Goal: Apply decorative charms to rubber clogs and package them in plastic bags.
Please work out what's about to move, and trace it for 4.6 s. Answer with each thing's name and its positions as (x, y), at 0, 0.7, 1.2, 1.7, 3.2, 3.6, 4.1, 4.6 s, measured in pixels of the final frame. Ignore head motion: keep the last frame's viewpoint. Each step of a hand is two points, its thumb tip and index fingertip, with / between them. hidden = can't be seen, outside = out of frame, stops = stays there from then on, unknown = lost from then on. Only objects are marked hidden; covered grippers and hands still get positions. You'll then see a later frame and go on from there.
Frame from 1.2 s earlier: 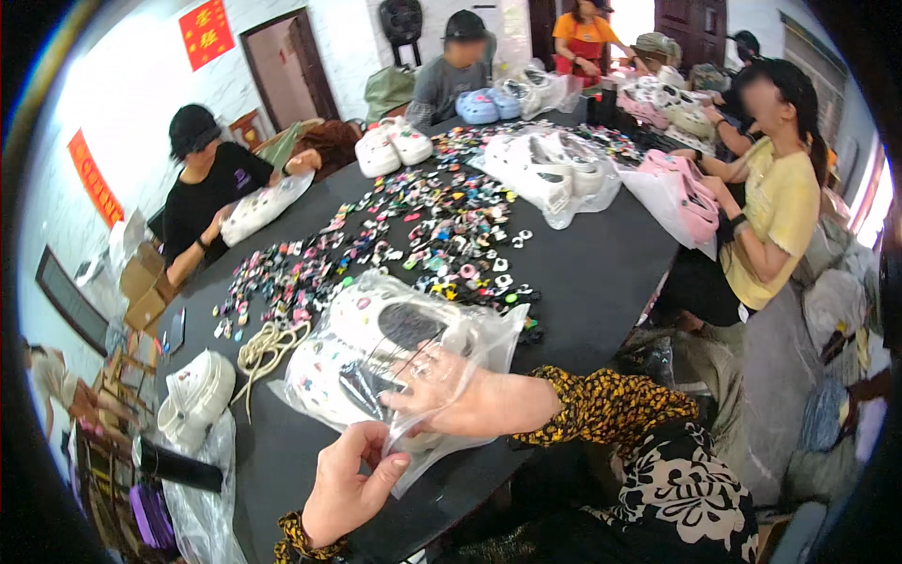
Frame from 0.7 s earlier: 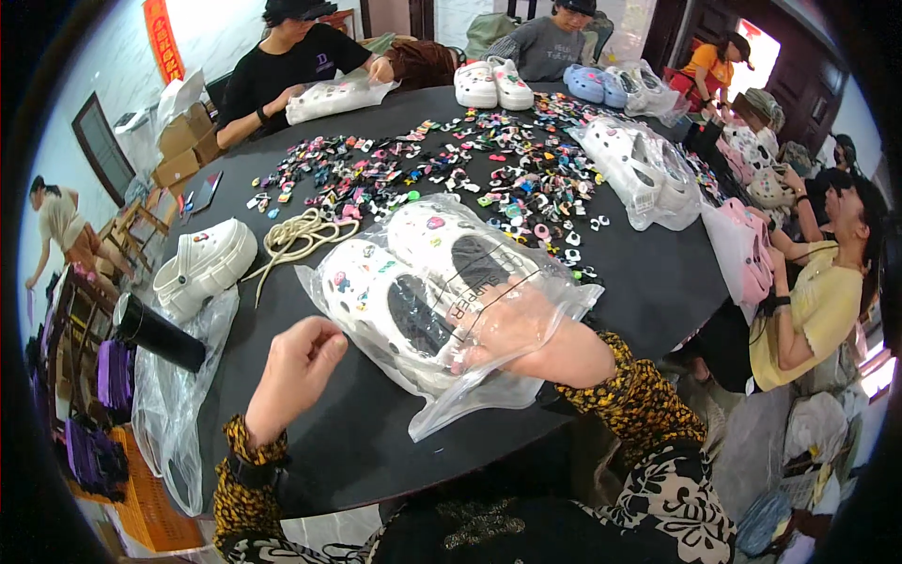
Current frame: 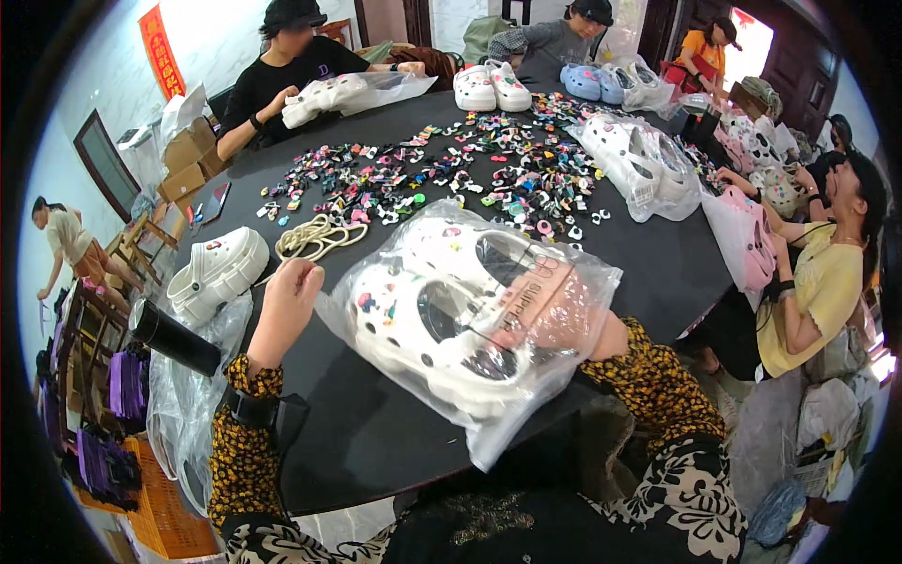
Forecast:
clear plastic slipper bag: (472, 321) (521, 365) (505, 356) (409, 312) (343, 230) stops
white clog with octopus and green lettering charms: (426, 338) (481, 412) (493, 404) (495, 395) (450, 278) (403, 299) (393, 301) (382, 293)
white clog with pink smiley charm: (486, 265) (512, 296) (518, 295) (533, 304) (529, 222) (480, 281) (476, 305) (471, 312)
left hand: (318, 271)/(314, 272) (394, 232)/(420, 257) (365, 232)/(377, 251) (310, 202)/(317, 225) (424, 389)/(427, 377) (342, 358)/(350, 329) (365, 322)/(348, 284) (339, 295)/(351, 261)
right hand: (500, 333)/(506, 313) (594, 390)/(594, 377) (578, 428)/(602, 377) (581, 435)/(616, 391) (481, 289)/(539, 272) (424, 362)/(425, 327) (401, 377)/(395, 359) (461, 326)/(451, 311)

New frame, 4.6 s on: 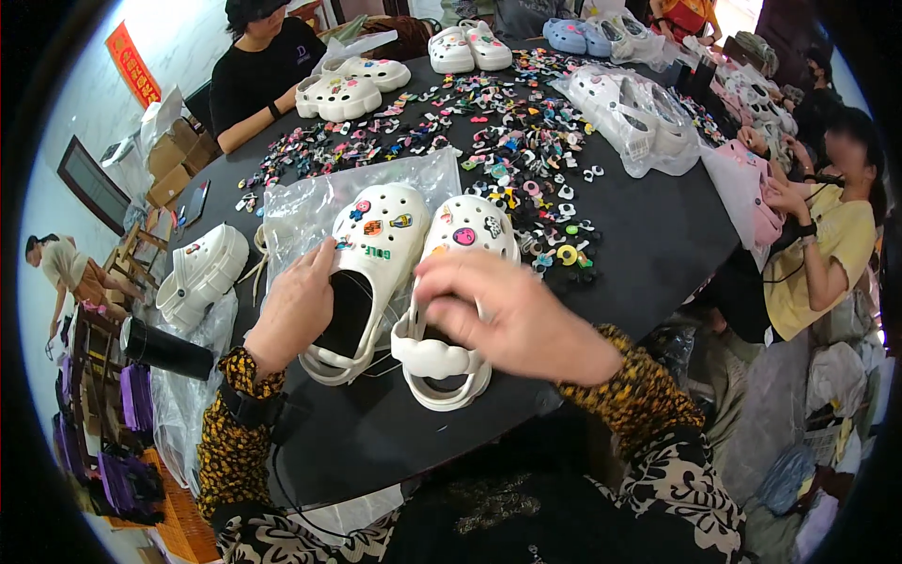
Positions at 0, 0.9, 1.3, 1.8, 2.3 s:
white clog with octopus and green lettering charms: (364, 275) (380, 268) stops
left hand: (318, 282)/(328, 244) (346, 298)/(345, 247) stops
right hand: (438, 311)/(426, 295) (507, 183)/(492, 186) (527, 175)/(513, 177) (544, 170)/(532, 168) (543, 172)/(534, 172)

